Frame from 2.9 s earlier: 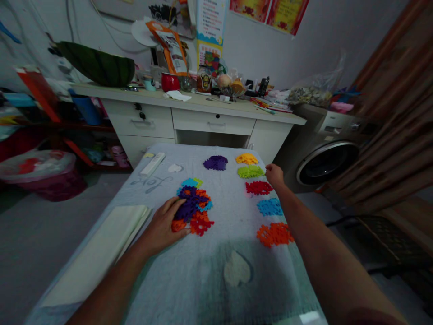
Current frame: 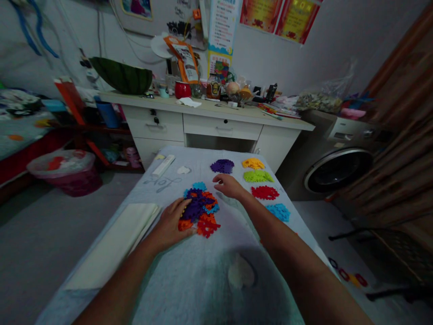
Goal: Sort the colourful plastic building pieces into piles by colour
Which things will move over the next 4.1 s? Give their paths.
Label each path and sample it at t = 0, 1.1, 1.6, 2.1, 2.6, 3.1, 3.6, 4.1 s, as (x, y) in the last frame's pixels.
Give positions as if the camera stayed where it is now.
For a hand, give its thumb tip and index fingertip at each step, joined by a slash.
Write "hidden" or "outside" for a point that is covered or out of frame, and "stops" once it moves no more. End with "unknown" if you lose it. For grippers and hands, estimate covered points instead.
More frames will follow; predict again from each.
light blue plastic piece: (199, 186) (259, 205) (264, 210) hidden hidden hidden hidden hidden
light blue plastic piece: (213, 209) (213, 209) (213, 209) (213, 209) (218, 205) (228, 206) (237, 202) (288, 205)
right hand: (216, 186)/(213, 183) (266, 210)/(257, 198) (265, 214)/(256, 201) (220, 214)/(212, 205) (226, 208)/(222, 206) (233, 206)/(233, 202) (235, 208)/(238, 197) (285, 209)/(287, 204)

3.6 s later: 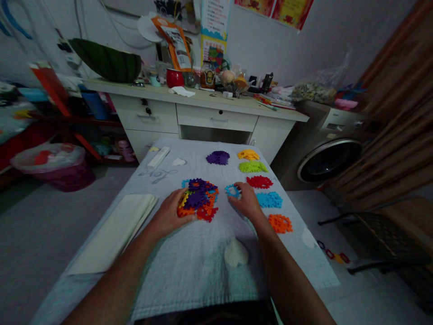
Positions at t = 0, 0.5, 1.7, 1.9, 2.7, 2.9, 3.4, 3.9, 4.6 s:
light blue plastic piece: (233, 190) (280, 192) (277, 196) (271, 193) hidden hidden hidden hidden hidden
purple plastic piece: hidden hidden hidden hidden (209, 187) (212, 184) (218, 165) (215, 163) (213, 165)
left hand: (196, 214)/(189, 189) (195, 214)/(189, 192) (194, 214)/(189, 192) (194, 214)/(190, 192) (194, 216)/(190, 193) (193, 210)/(189, 193) (191, 205)/(189, 193) (191, 200)/(190, 192) (191, 201)/(190, 192)
right hand: (231, 197)/(233, 186) (278, 196)/(280, 192) (282, 196)/(279, 194) (267, 191)/(266, 187) (217, 190)/(215, 187) (218, 188)/(219, 186) (219, 169)/(219, 168) (218, 170)/(216, 166) (206, 186)/(207, 184)

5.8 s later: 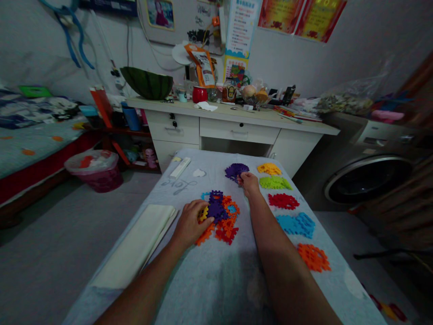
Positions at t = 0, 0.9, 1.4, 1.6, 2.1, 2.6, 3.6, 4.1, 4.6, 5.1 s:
purple plastic piece: (216, 196) (215, 196) (233, 183) (240, 180) (239, 177) hidden hidden hidden hidden hidden
purple plastic piece: hidden hidden (217, 198) (217, 198) (217, 198) (217, 198) (235, 178) (235, 178) hidden hidden
purple plastic piece: hidden hidden (217, 211) (217, 211) (217, 211) (217, 211) (217, 211) (217, 211) (216, 211) (222, 187)
left hand: (210, 219)/(210, 207) (197, 206)/(200, 207) (197, 207)/(199, 214) (195, 210)/(199, 216) (195, 211)/(200, 217) (196, 210)/(200, 216) (199, 211)/(202, 211) (202, 213)/(204, 210) (207, 217)/(206, 209) (207, 217)/(205, 206)
right hand: (240, 175)/(241, 175) (219, 195)/(220, 195) (238, 179)/(240, 180) (242, 179)/(244, 179) (239, 175)/(241, 172) (228, 186)/(226, 185) (240, 174)/(241, 171) (237, 179)/(235, 170) (217, 207)/(216, 205) (228, 185)/(233, 183)

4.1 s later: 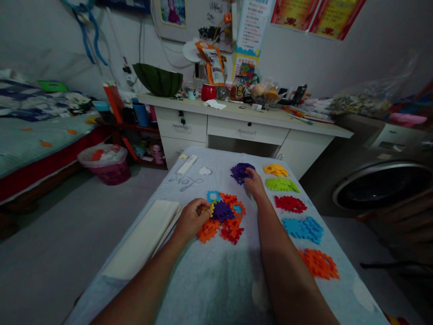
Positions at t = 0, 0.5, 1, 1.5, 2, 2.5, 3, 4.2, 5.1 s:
purple plastic piece: (223, 210) (223, 210) (230, 186) (239, 179) (239, 178) hidden hidden hidden hidden
purple plastic piece: hidden hidden (229, 212) (229, 212) (229, 212) (228, 211) (234, 191) hidden hidden
purple plastic piece: hidden hidden (219, 209) (219, 209) (219, 209) (219, 209) (219, 209) (219, 210) (246, 174)
left hand: (208, 211)/(210, 208) (213, 215)/(212, 207) (213, 215)/(211, 204) (212, 216)/(212, 205) (212, 216)/(212, 206) (211, 217)/(211, 207) (211, 217)/(212, 207) (209, 217)/(210, 206) (213, 220)/(212, 206)
right hand: (244, 179)/(242, 170) (223, 205)/(222, 204) (236, 184)/(240, 182) (242, 176)/(248, 178) (243, 178)/(243, 175) (232, 209)/(233, 207) (238, 185)/(242, 183) (228, 198)/(226, 198) (247, 172)/(250, 173)

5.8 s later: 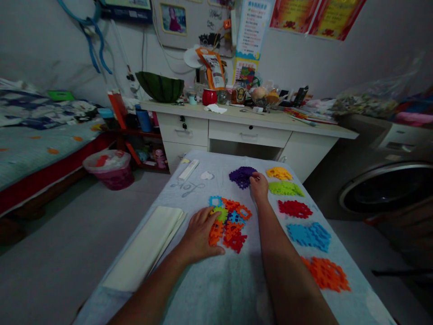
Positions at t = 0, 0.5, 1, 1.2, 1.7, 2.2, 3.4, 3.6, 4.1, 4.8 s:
orange square frame piece: (244, 212) (244, 212) (243, 208) (248, 209) (296, 210) (317, 263) hidden hidden hidden hidden
orange plastic piece: hidden hidden hidden hidden (233, 227) (233, 227) (233, 230) (235, 229) (278, 232) (338, 272)
left hand: (222, 255)/(223, 215) (224, 245)/(221, 212) (221, 237)/(220, 211) stops
right hand: (252, 178)/(252, 174) (252, 180)/(250, 174) (242, 215)/(242, 209) (248, 213)/(246, 213) (300, 209)/(299, 207) (322, 260)/(317, 253) (242, 239)/(234, 228) (243, 236)/(237, 230) (294, 234)/(287, 228) (345, 262)/(338, 263)

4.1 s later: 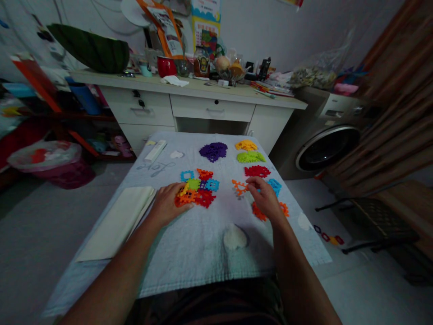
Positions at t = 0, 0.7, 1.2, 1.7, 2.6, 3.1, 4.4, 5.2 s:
orange plastic piece: (239, 188) (282, 207) hidden hidden hidden hidden hidden hidden
light blue plastic piece: (212, 185) (212, 185) (212, 185) (212, 185) (261, 187) (255, 187) hidden hidden
red plastic piece: (205, 198) (205, 198) (205, 198) (205, 198) (205, 198) (205, 198) (261, 168) hidden
right hand: (249, 185)/(245, 183) (286, 199)/(282, 202) (267, 204)/(263, 206) (222, 193)/(217, 187) (266, 183)/(266, 183) (253, 179)/(251, 177) (258, 171)/(263, 169) (228, 183)/(227, 182)

